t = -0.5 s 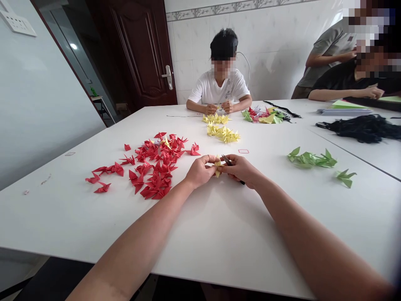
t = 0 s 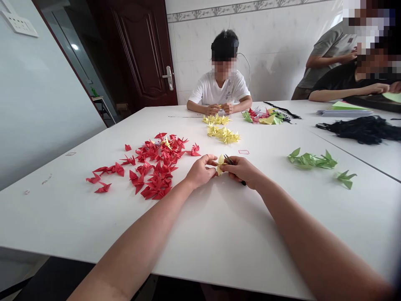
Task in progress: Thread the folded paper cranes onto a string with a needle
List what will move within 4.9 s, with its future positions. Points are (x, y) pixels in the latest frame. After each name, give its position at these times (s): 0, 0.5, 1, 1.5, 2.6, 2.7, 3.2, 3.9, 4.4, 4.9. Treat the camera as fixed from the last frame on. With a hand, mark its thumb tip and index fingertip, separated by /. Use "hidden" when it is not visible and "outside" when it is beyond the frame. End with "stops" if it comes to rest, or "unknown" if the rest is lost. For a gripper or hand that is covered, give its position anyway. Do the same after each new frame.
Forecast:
black thread snips: (235, 170) (236, 169) (237, 157) (234, 158) (235, 155) stops
yellow paper crane: (220, 165) (220, 164) (225, 145) (225, 145) (225, 145) (225, 145) hidden hidden hidden hidden
yellow paper crane: hidden hidden hidden hidden (146, 132) (151, 131) (165, 136) (196, 183) stops
yellow paper crane: (167, 143) (167, 143) (167, 143) (167, 143) (167, 143) (167, 143) (167, 144) (203, 181) stops
left hand: (215, 171)/(218, 159) (214, 168)/(214, 159) (212, 166)/(214, 160) (195, 151)/(199, 149) (145, 135)/(148, 130) (150, 134)/(154, 130) (162, 140)/(169, 142) (160, 137)/(165, 137) (161, 147)/(165, 145) (159, 149)/(164, 147)
right hand: (220, 168)/(224, 168) (221, 167)/(226, 170) (225, 151)/(227, 150) (224, 151)/(225, 152) (225, 147)/(225, 149) stops

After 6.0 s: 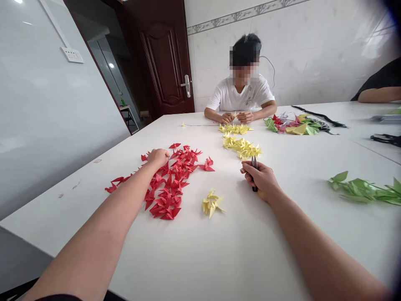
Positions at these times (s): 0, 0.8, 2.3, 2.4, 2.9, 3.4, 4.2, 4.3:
black thread snips: (254, 173) (255, 173) (243, 188) (243, 187) (239, 191) stops
left hand: (169, 158)/(170, 159) (152, 155)/(154, 153) (231, 191)/(235, 177) (230, 189)/(233, 178) (221, 189)/(233, 178) (222, 189)/(232, 180) stops
right hand: (242, 163)/(243, 165) (242, 164)/(243, 166) (242, 190)/(235, 190) (243, 188)/(235, 187) (240, 194)/(235, 195) (238, 196)/(233, 198) stops

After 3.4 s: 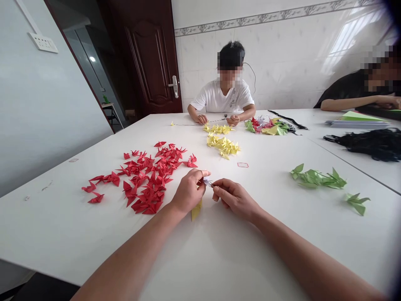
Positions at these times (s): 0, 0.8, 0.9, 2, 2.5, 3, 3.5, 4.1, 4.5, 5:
black thread snips: (215, 186) (216, 186) (215, 185) (231, 182) (267, 172) (269, 174) (278, 175) (228, 188) (226, 190) (225, 190)
lavender paper crane: (207, 182) (209, 183) (208, 182) (214, 184) (251, 161) (252, 166) (251, 149) stops
lavender paper crane: (188, 183) (188, 183) (188, 183) (188, 183) (188, 183) (188, 173) (198, 174) (208, 182) (213, 188) (214, 189)
left hand: (202, 183)/(211, 174) (203, 184)/(213, 176) (203, 184)/(213, 176) (204, 182)/(207, 170) (187, 177)/(194, 174) (186, 170)/(191, 168) (195, 172)/(200, 169) (205, 179)/(209, 173) (210, 184)/(216, 178) (211, 186)/(217, 181)
right hand: (215, 187)/(211, 190) (214, 188)/(211, 191) (214, 188)/(211, 191) (221, 181)/(222, 186) (259, 161)/(257, 166) (258, 165)/(260, 170) (263, 161)/(266, 165) (220, 187)/(218, 188) (219, 189)/(216, 194) (220, 190)/(219, 197)

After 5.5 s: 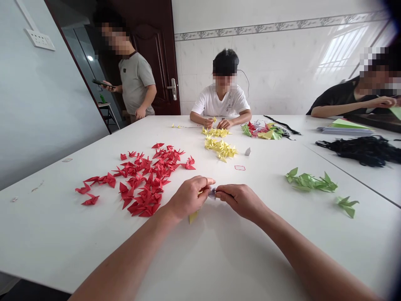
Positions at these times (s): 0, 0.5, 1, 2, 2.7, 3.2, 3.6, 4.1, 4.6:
black thread snips: (222, 193) (229, 191) (234, 185) (258, 179) (254, 175) (253, 176) (249, 176) (250, 177) (253, 178)
yellow paper crane: hidden hidden hidden (190, 195) (194, 194) (195, 195) (197, 185) (198, 195) (200, 199)
lavender paper crane: (212, 192) (210, 190) (221, 188) (243, 157) (243, 157) (243, 157) hidden hidden hidden
left hand: (210, 189)/(215, 184) (208, 185)/(212, 179) (204, 186)/(206, 179) (187, 195)/(194, 189) (190, 197)/(193, 195) (192, 199)/(195, 196) (192, 191)/(196, 188) (189, 196)/(198, 193) (192, 204)/(198, 202)
right hand: (218, 192)/(218, 202) (215, 198)/(214, 189) (224, 186)/(224, 190) (247, 173)/(247, 175) (245, 178)/(245, 180) (245, 181)/(246, 183) (241, 177)/(245, 185) (241, 178)/(244, 184) (246, 179)/(246, 180)

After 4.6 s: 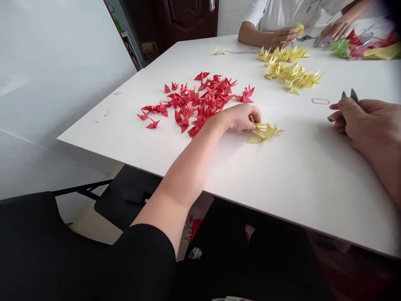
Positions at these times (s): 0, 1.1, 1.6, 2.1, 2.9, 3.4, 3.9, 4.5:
black thread snips: (350, 102) (345, 99) (344, 97) (345, 95) (346, 94) (343, 97) (341, 99) (344, 99)
yellow paper crane: (257, 138) (257, 138) (257, 138) (257, 138) (257, 138) (257, 138) (257, 138) (276, 120)
yellow paper crane: (271, 132) (271, 132) (271, 132) (271, 132) (271, 132) (271, 132) (271, 132) (288, 121)
yellow paper crane: (259, 127) (255, 127) (255, 127) (255, 127) (255, 127) (255, 127) (255, 127) (275, 116)
left hand: (251, 130)/(259, 129) outside unknown
right hand: (341, 101)/(330, 108) (346, 93)/(325, 109) (346, 93)/(324, 109) (346, 92)/(322, 108) (343, 93)/(322, 112) (337, 95)/(320, 113) (332, 97)/(324, 115) (335, 98)/(325, 115)

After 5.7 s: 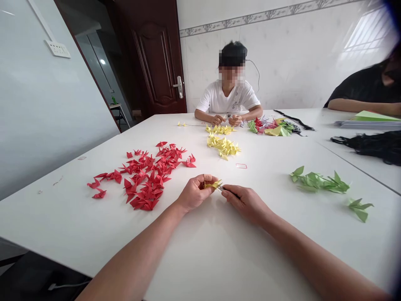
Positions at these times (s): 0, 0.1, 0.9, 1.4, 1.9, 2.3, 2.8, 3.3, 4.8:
black thread snips: (227, 191) (226, 191) (240, 178) (229, 179) (226, 188) (224, 189) (226, 187) (227, 186) (233, 182)
yellow paper crane: (207, 186) (206, 186) (207, 185) (205, 184) hidden hidden hidden hidden (208, 200)
yellow paper crane: (210, 186) (210, 186) (209, 184) (209, 183) (210, 185) (210, 186) (213, 187) (209, 188) (220, 185)
yellow paper crane: (216, 185) (216, 185) (225, 176) (231, 159) stops
left hand: (216, 187)/(218, 181) (216, 188)/(218, 181) (215, 190)/(215, 175) (210, 186)/(211, 173) (209, 184)/(210, 173) (208, 185)/(210, 173) (211, 187)/(214, 176) (217, 188)/(217, 180) (64, 202)/(59, 192)
right hand: (224, 192)/(220, 196) (223, 193)/(220, 197) (230, 178)/(230, 182) (223, 181)/(221, 181) (221, 188)/(222, 197) (219, 190)/(221, 198) (217, 188)/(218, 188) (220, 190)/(224, 194) (223, 188)/(226, 189)

